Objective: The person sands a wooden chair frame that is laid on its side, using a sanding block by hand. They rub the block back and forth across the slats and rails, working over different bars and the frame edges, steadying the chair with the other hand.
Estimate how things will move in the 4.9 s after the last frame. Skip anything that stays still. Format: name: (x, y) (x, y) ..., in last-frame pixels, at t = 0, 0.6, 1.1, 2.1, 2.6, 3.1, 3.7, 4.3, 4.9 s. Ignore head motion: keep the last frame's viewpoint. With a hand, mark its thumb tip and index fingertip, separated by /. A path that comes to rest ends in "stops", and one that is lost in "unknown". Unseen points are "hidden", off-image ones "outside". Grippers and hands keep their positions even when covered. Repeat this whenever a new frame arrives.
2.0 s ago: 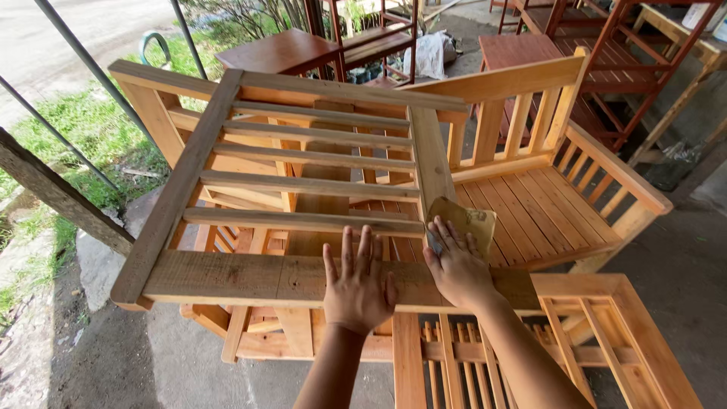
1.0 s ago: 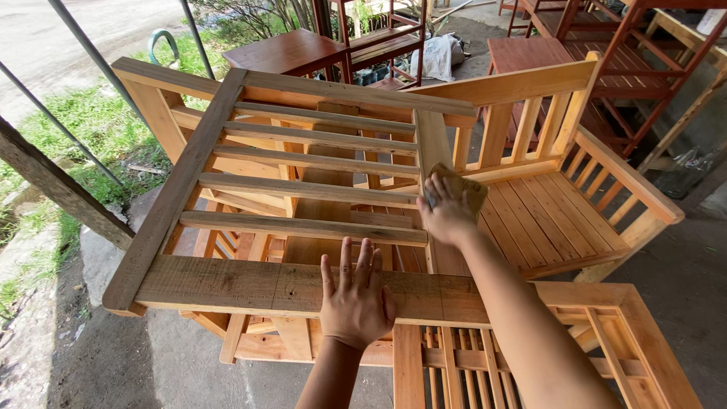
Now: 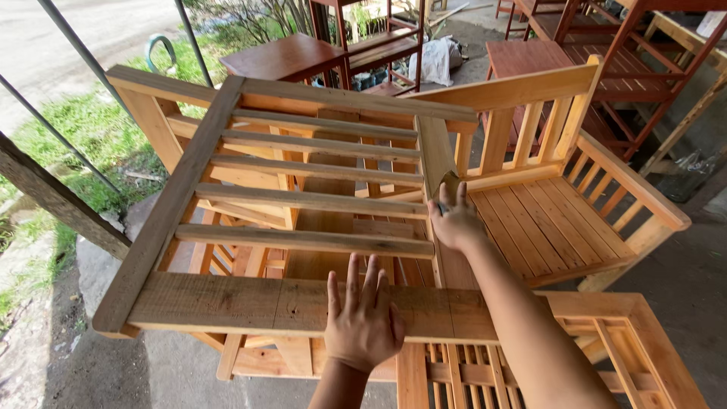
sanding block with tan sandpaper: (450, 194) (456, 196) (444, 204) (428, 218) (439, 215) (428, 219) (433, 221) (418, 223) (426, 225)
left hand: (391, 303)/(378, 271) (389, 303)/(377, 264) (389, 299)/(377, 263) (396, 296)/(384, 253) (395, 298)/(382, 256) (399, 300)/(387, 257) (322, 286)/(306, 248) (336, 284)/(321, 248) (363, 288)/(353, 256)
right hand: (431, 208)/(445, 189) (426, 210)/(437, 188) (405, 216)/(418, 195) (388, 222)/(398, 196) (389, 225)/(404, 199) (391, 235)/(401, 205) (387, 221)/(401, 195) (372, 230)/(372, 204) (395, 238)/(397, 220)

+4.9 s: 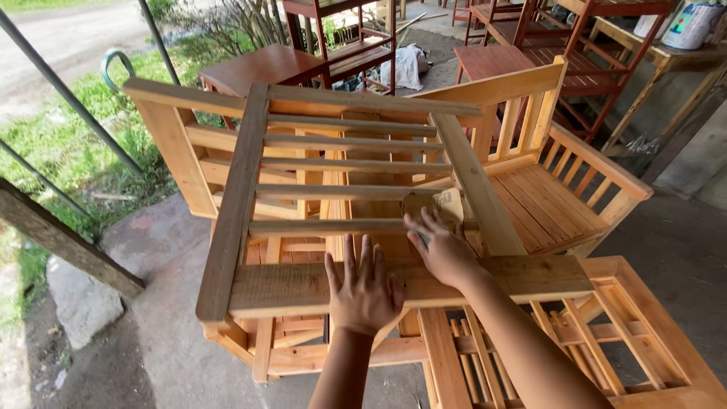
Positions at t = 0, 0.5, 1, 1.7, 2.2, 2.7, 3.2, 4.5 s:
sanding block with tan sandpaper: (433, 214) (426, 213) (457, 212) (354, 207) (358, 205) (345, 202) (370, 201) (325, 214)
left hand: (390, 274)/(375, 246) (383, 272)/(368, 248) (381, 272)/(367, 245) (384, 277)/(369, 243) (313, 271)/(289, 235) (319, 266)/(285, 230) (325, 269)/(293, 232) (318, 275)/(284, 237)
right hand: (406, 228)/(404, 212) (396, 226)/(398, 211) (418, 222)/(420, 211) (363, 241)/(344, 228) (350, 243)/(332, 228) (326, 236)/(310, 214) (367, 238)/(348, 216) (325, 235)/(305, 217)

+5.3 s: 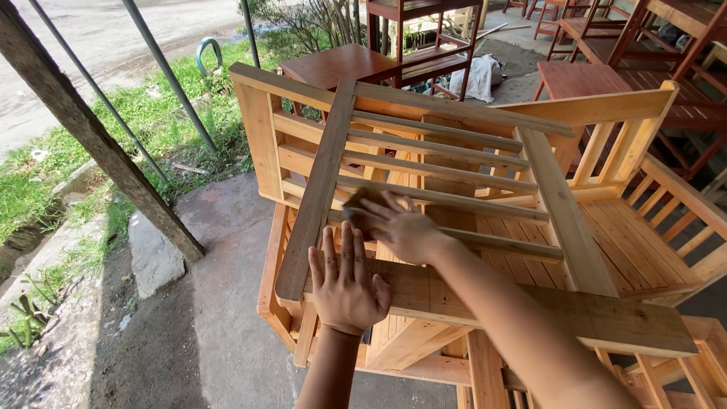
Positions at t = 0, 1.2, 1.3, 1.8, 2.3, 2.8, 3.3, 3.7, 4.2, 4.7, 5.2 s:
sanding block with tan sandpaper: (373, 210) (452, 213) (403, 209) (465, 207) (550, 223) (490, 200) (385, 182) (511, 202) (507, 199) (375, 180) (487, 192)
right hand: (372, 233)/(356, 208) (410, 221)/(420, 200) (367, 225)/(372, 196) (430, 202)/(443, 184) (508, 212)/(524, 196) (452, 204)/(461, 201) (354, 196)/(358, 174) (465, 195)/(480, 181) (470, 198)/(479, 186) (350, 196)/(352, 174) (450, 195)/(465, 181)

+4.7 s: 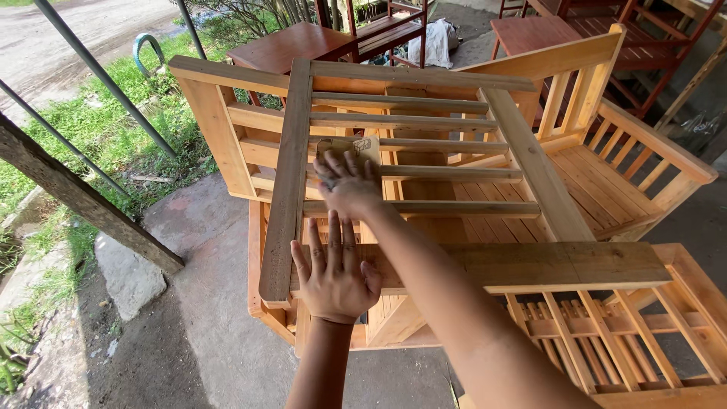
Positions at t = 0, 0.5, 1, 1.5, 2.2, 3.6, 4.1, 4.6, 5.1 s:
sanding block with tan sandpaper: (348, 161) (460, 158) (484, 154) (374, 150) (379, 147) (424, 142) (479, 153) (376, 155) (393, 187)
left hand: (361, 258)/(342, 214) (362, 257)/(347, 213) (362, 257)/(341, 210) (379, 249)/(354, 213) (393, 251)/(373, 198) (377, 234)/(341, 189) (371, 243)/(336, 201) (371, 239)/(337, 196) (364, 238)/(336, 195)
right hand: (325, 181)/(323, 159) (424, 166)/(437, 149) (451, 162)/(458, 147) (349, 174)/(346, 151) (354, 171)/(351, 148) (393, 159)/(394, 144) (458, 162)/(464, 147) (364, 178)/(352, 161) (377, 217)/(368, 193)

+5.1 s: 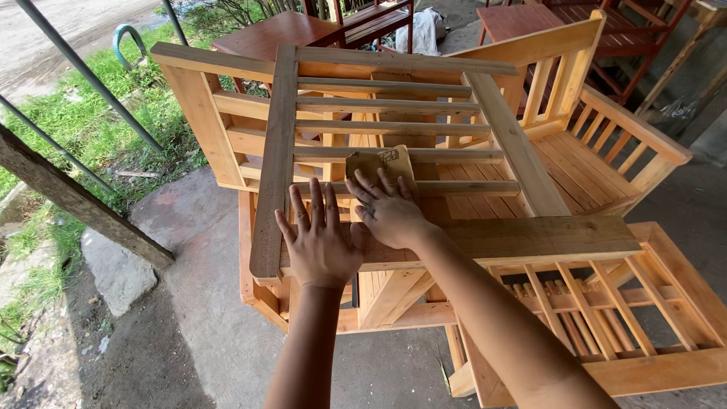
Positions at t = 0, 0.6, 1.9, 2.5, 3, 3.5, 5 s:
sanding block with tan sandpaper: (381, 174) (421, 208) (474, 203) (460, 224) (460, 227) (475, 234) (468, 217)
left hand: (353, 223)/(325, 181) (351, 226)/(333, 198) (413, 225)/(399, 195) (398, 230)/(387, 207) (406, 229)/(394, 207) (412, 242)/(399, 218) (425, 227)/(409, 203)
right hand: (366, 204)/(357, 180) (406, 235)/(408, 211) (459, 215)/(461, 200) (428, 219)/(431, 204) (431, 222)/(430, 201) (457, 235)/(457, 223) (428, 230)/(433, 201)

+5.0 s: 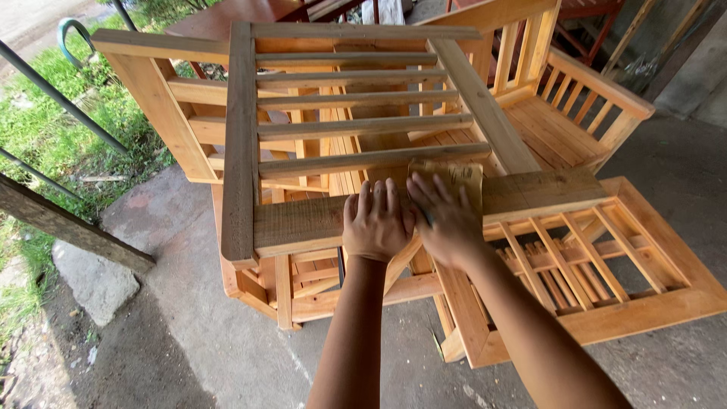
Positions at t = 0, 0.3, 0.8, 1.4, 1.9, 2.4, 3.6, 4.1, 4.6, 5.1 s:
sanding block with tan sandpaper: (446, 187) (447, 192) (446, 187) (445, 187) (449, 191) (465, 175) (474, 188) (435, 194) (456, 191) (488, 207)
left hand: (405, 200)/(386, 178) (403, 201)/(386, 179) (404, 200)/(386, 180) (404, 202)/(386, 181) (405, 202)/(386, 179) (402, 207)/(385, 180) (394, 205)/(379, 180) stops
right hand: (408, 204)/(411, 175) (411, 211)/(409, 181) (411, 209)/(410, 180) (410, 208)/(409, 179) (416, 207)/(414, 180) (441, 197)/(437, 177) (458, 205)/(464, 178) (425, 218)/(428, 187) (439, 209)/(449, 184) (454, 225)/(461, 196)

